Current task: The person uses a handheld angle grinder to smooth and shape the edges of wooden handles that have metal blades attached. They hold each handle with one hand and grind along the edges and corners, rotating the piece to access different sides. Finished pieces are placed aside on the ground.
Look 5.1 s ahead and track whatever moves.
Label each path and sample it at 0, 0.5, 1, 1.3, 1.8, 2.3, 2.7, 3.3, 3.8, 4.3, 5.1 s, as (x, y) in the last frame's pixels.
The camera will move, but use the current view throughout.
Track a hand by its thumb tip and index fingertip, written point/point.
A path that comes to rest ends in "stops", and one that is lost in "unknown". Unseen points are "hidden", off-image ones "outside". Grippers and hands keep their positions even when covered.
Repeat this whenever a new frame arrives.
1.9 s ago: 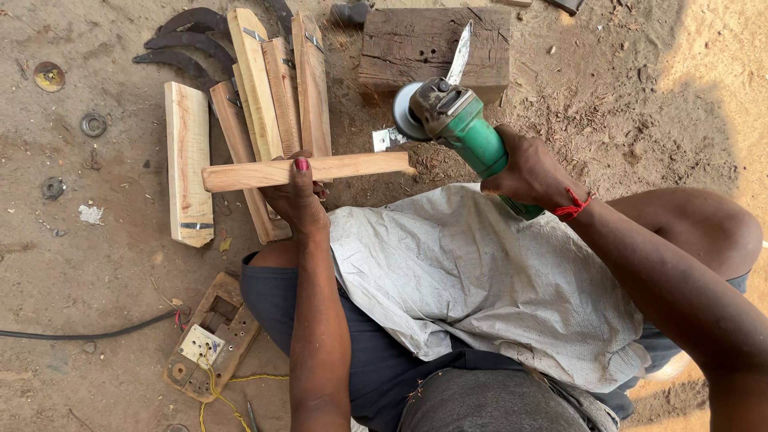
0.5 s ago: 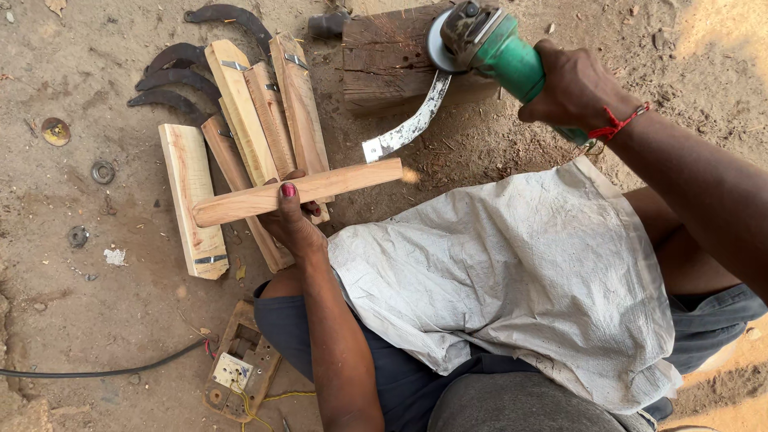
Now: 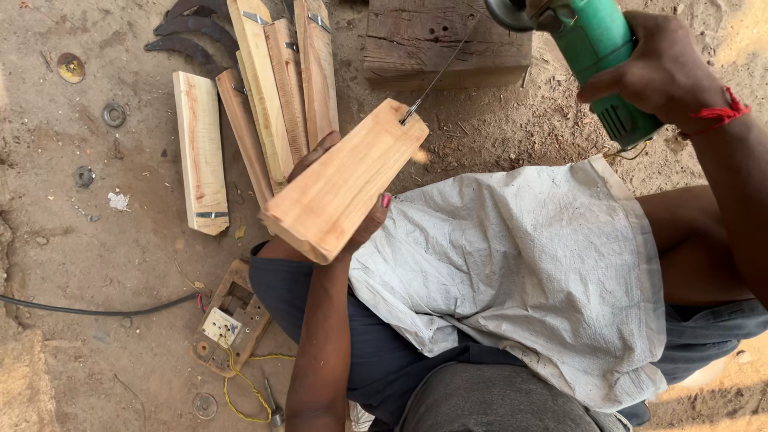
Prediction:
green angle grinder: (588, 42) (524, 79) (520, 60) (532, 46) (579, 25) (505, 57) (483, 101) (550, 7) outside outside (620, 12)
wooden handle with shiny curved blade: (346, 178) (444, 199) (476, 219) (495, 230) (462, 233) (321, 173) (313, 166) (318, 162) (293, 111) (302, 91) (387, 84)
left hand: (389, 192)/(327, 148) (472, 270)/(449, 236) (506, 264)/(487, 238) (536, 279)/(514, 249) (492, 260)/(418, 231) (263, 176)/(234, 165) (251, 170)/(239, 157) (248, 164)/(260, 159) (262, 148)/(285, 160) (342, 134)/(261, 90) (396, 105)/(380, 35)
right hand: (582, 100)/(606, 44) (556, 135)/(553, 82) (545, 117)/(551, 70) (548, 102)/(563, 56) (561, 75)/(590, 36) (519, 116)/(534, 72) (509, 158)/(511, 106) (539, 48)/outside (640, 49)/(666, 7) (621, 51)/(644, 10) (600, 84)/(628, 40)

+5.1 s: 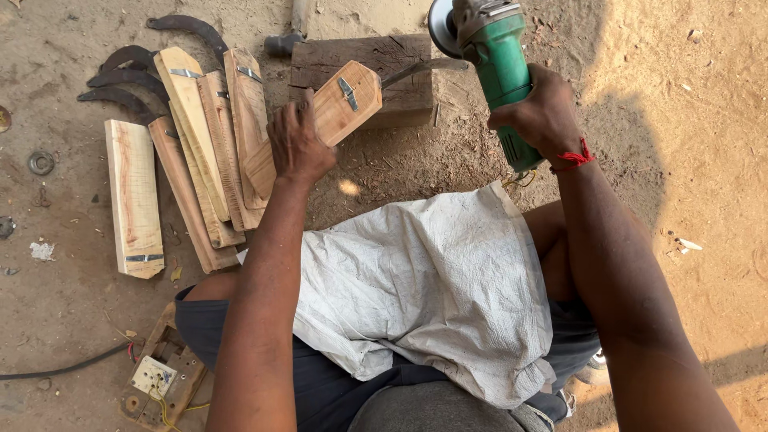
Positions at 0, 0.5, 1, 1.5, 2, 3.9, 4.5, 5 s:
green angle grinder: (498, 66) (475, 82) (451, 93) (459, 86) (463, 78) (498, 113) (491, 96) (476, 84)
wooden handle with shiny curved blade: (314, 127) (318, 128) (326, 140) (331, 149) (342, 154) (343, 167) stops
left hand: (328, 145)/(307, 85) (331, 145)/(309, 87) (338, 148)/(311, 101) (340, 162)/(317, 114) (353, 174)/(321, 128) unknown
right hand: (492, 123)/(509, 87) (479, 136)/(494, 108) (471, 144)/(482, 111) (475, 139)/(486, 107) (470, 130)/(485, 97) (479, 125)/(492, 95) (487, 125)/(500, 90) (486, 135)/(485, 76)

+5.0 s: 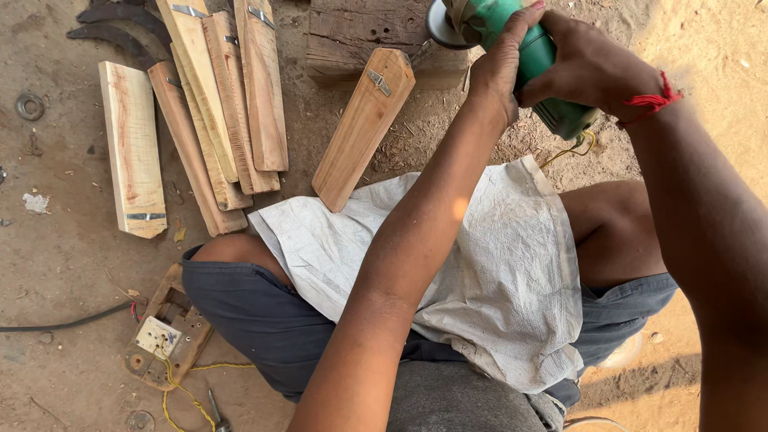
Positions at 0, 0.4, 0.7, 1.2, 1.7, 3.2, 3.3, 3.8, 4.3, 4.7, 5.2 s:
green angle grinder: (518, 42) (502, 29) (509, 28) (529, 27) (520, 28) (541, 49) (546, 45) (553, 41) (476, 69) (505, 46) (500, 44)
left hand: (539, 2)/(530, 27) (519, 8)/(525, 28) (532, 3)/(535, 24) (563, 1)/(561, 22) (556, 1)/(550, 25) (590, 33)/(570, 53) (596, 29)/(571, 51) (609, 5)/(578, 42) (514, 64)/(504, 60) (548, 35)/(542, 37) (539, 55)/(536, 52)
right hand: (525, 103)/(529, 33) (514, 106)/(515, 30) (515, 98)/(521, 29) (537, 94)/(542, 32) (526, 94)/(531, 40) (539, 101)/(543, 70) (544, 93)/(546, 66) (562, 86)/(561, 59) (506, 137)/(510, 70) (514, 116)/(526, 60) (495, 121)/(518, 66)

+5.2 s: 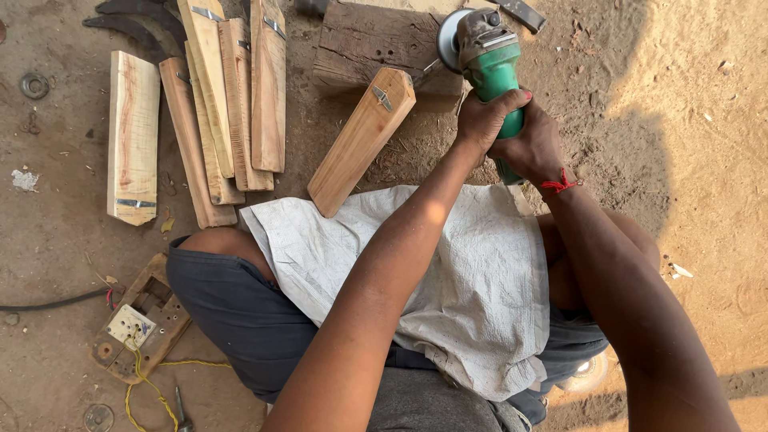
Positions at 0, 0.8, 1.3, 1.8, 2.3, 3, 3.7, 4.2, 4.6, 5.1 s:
green angle grinder: (494, 78) (506, 68) (510, 62) (520, 65) (479, 83) (536, 83) (508, 81) (544, 64) (592, 55) (525, 65)
wooden handle with shiny curved blade: (361, 140) (361, 140) (361, 140) (361, 140) (361, 140) (361, 140) (361, 140) (361, 140) (356, 136) (345, 211)
left hand: (528, 92)/(526, 89) (535, 64)/(534, 73) (542, 51)/(537, 67) (555, 43)/(541, 65) (514, 73)/(512, 75) (578, 74)/(563, 87) (543, 79)/(534, 86) (541, 90)/(515, 82) (361, 169)/(331, 125) (349, 223)/(359, 217)
right hand: (485, 147)/(509, 99) (503, 136)/(520, 85) (507, 125)/(523, 77) (514, 118)/(528, 72) (498, 148)/(506, 91) (526, 129)/(535, 109) (512, 147)/(527, 106) (521, 117)/(540, 70) (561, 81)/(589, 31) (508, 115)/(533, 68)

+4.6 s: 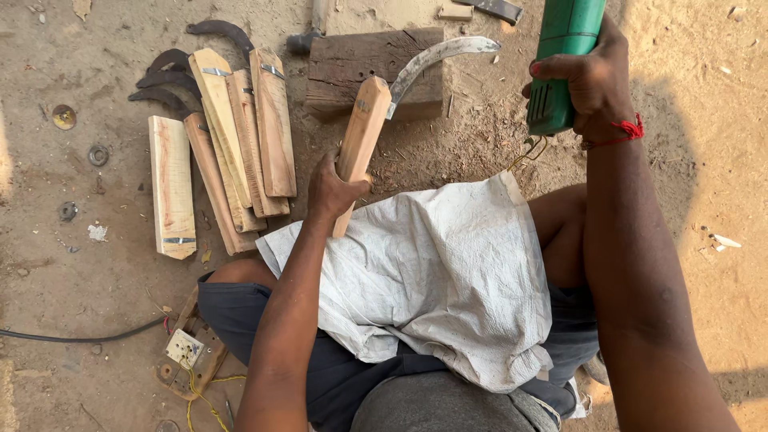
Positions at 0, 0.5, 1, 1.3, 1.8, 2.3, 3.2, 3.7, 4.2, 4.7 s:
green angle grinder: (566, 36) (506, 58) (472, 74) (410, 128) (473, 80) (472, 71) (478, 71) (469, 86) (461, 100) (463, 99)
wooden handle with shiny curved blade: (358, 154) (352, 225) (361, 237) (362, 239) (371, 247) (384, 250) (389, 250) (391, 249) (389, 247) (373, 228)
left hand: (369, 184)/(337, 147) (358, 235)/(371, 229) (387, 261)/(364, 232) (387, 262)/(364, 233) (387, 260)/(386, 248) (392, 250)/(398, 251) (401, 251)/(406, 250) (406, 251)/(408, 251) (404, 250)/(407, 248) (388, 235)/(394, 231)
right hand: (538, 67)/(560, 13) (498, 109)/(518, 59) (475, 132)/(485, 73) (446, 172)/(429, 113) (482, 131)/(491, 87) (479, 125)/(493, 81) (482, 128)/(497, 89) (478, 138)/(490, 97) (478, 143)/(487, 98) (472, 144)/(478, 101)

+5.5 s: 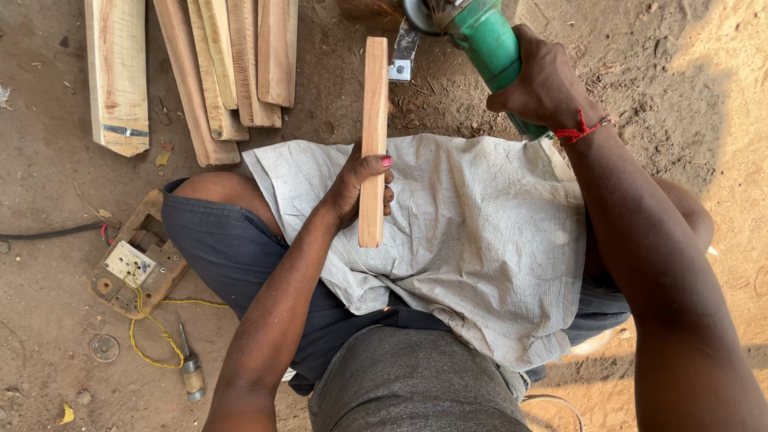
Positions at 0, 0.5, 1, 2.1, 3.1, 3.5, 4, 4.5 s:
green angle grinder: (486, 42) (475, 45) (472, 55) (469, 51) (464, 35) (490, 26) (489, 34) (467, 46)
wooden handle with shiny curved blade: (373, 143) (369, 142) (361, 139) (359, 146) (370, 173) (390, 193) (406, 210) (400, 216)
left hand: (388, 162)/(384, 147) (384, 161)/(381, 145) (372, 154)/(374, 151) (365, 154)/(377, 158) (373, 174)/(389, 179) (394, 196)/(406, 199) (413, 212)/(419, 211) (408, 220)/(415, 217)
right hand: (498, 107)/(508, 51) (496, 110)/(504, 54) (493, 114)/(498, 50) (490, 110)/(495, 46) (482, 105)/(491, 44) (491, 105)/(507, 53) (496, 104)/(515, 56) (487, 110)/(502, 62)

